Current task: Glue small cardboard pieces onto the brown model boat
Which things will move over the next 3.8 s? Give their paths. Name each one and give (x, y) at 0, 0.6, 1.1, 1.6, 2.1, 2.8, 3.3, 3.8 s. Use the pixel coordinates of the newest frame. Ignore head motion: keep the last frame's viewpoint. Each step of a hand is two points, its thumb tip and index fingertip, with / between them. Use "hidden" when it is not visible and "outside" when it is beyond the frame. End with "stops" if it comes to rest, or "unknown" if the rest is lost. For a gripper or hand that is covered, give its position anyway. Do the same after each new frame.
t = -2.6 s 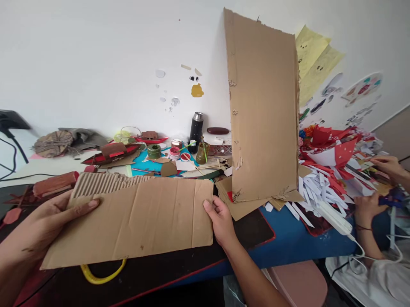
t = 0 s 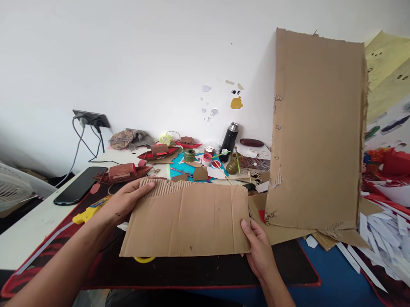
torn corrugated cardboard strip: (188, 219) (188, 220) (187, 221) (180, 205) (172, 187) (172, 199) (171, 207) (198, 216)
left hand: (157, 181)/(159, 187) (160, 188)/(159, 185) (156, 190)/(154, 184) unknown
right hand: (240, 218)/(235, 222) (241, 218)/(233, 217) (240, 221)/(234, 219) (247, 224)/(235, 222) (239, 217)/(217, 209) (225, 207)/(211, 209) (250, 213)/(229, 213) (245, 209)/(243, 211)

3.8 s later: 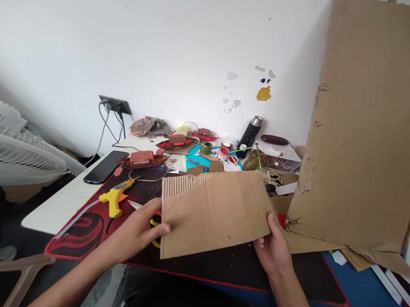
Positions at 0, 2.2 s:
left hand: (170, 221)/(176, 202) (118, 213)/(127, 218)

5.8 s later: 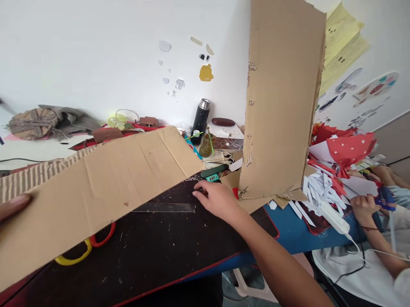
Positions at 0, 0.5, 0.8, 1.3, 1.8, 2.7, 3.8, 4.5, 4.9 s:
torn corrugated cardboard strip: hidden hidden (133, 199) (133, 193) (146, 196) (165, 200) (161, 200) stops
clear plastic ruler: (161, 207) (171, 211) (176, 214) (155, 232) (149, 259) (159, 212) (152, 215) stops
right hand: (195, 191)/(194, 189) (182, 213)/(186, 205) (181, 219)/(185, 208) (182, 234)/(186, 223) (192, 244)/(200, 238) (187, 208)/(189, 212) (168, 208)/(167, 214) (158, 167)/(157, 168) (155, 164)/(157, 166)

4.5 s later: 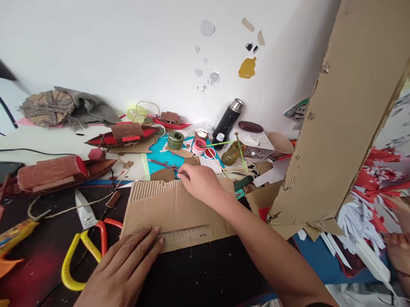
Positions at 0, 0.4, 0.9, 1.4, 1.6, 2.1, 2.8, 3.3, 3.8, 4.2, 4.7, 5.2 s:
red and black pencil: (165, 165) (162, 163) (165, 165) (178, 147) (192, 175) (206, 189) (203, 188) (203, 189) (198, 192) (193, 208) (198, 217) (207, 226)
small brown cardboard piece: (163, 175) (163, 175) (163, 175) (163, 175) (163, 175) (162, 174) (155, 161) (155, 160) (158, 160) stops
left hand: (144, 268)/(168, 239) (139, 271)/(164, 243) (139, 268)/(165, 242) (154, 267)/(170, 236) (126, 240)/(158, 211) (144, 171)/(172, 172) (152, 168)/(152, 154) (151, 171)/(148, 158) (181, 175)/(175, 164) (195, 198)/(184, 197) (183, 221)/(163, 218) (173, 234)/(169, 214)
right hand: (180, 175)/(178, 175) (175, 169)/(176, 170) (178, 168)/(177, 168) (179, 162)/(181, 163) (189, 189)/(193, 189) (201, 204)/(204, 204) (202, 207)/(203, 206) (202, 207)/(203, 206) (199, 211)/(200, 209) (194, 224)/(196, 221) (206, 228)/(196, 219) (219, 212)/(201, 223)

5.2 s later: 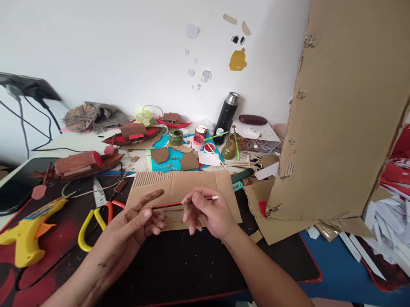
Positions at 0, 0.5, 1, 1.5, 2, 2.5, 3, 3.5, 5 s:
clear plastic ruler: (172, 217) (169, 216) (166, 225) (164, 230) (161, 235) (159, 236) stops
red and black pencil: (183, 203) (192, 186) (193, 183) (192, 185) (192, 186) (190, 187) (190, 187) (189, 188) (171, 207)
left hand: (154, 208)/(160, 198) (152, 238)/(167, 219) (148, 248)/(165, 228) (142, 247)/(162, 227) (139, 254)/(156, 236) (137, 253)/(151, 238) stops
right hand: (194, 190)/(185, 205) (193, 172)/(185, 188) (192, 169)/(189, 185) (191, 172)/(189, 187) (188, 173)/(189, 188) (187, 175)/(188, 190) (185, 176)/(188, 190) (185, 177)/(186, 191) (156, 199)/(163, 218)

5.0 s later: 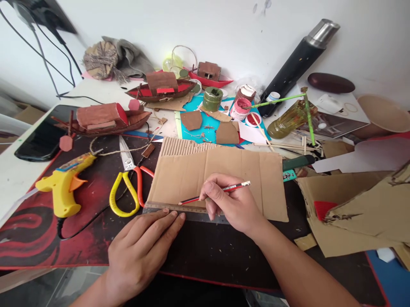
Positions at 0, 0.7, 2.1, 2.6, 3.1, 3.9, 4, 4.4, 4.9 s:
right hand: (200, 181)/(201, 201) (194, 184)/(195, 204) (190, 186)/(194, 205) (190, 187)/(194, 206) (190, 187)/(195, 205) (187, 191)/(195, 208) (189, 190)/(196, 206) (205, 174)/(203, 194) (204, 176)/(201, 196)

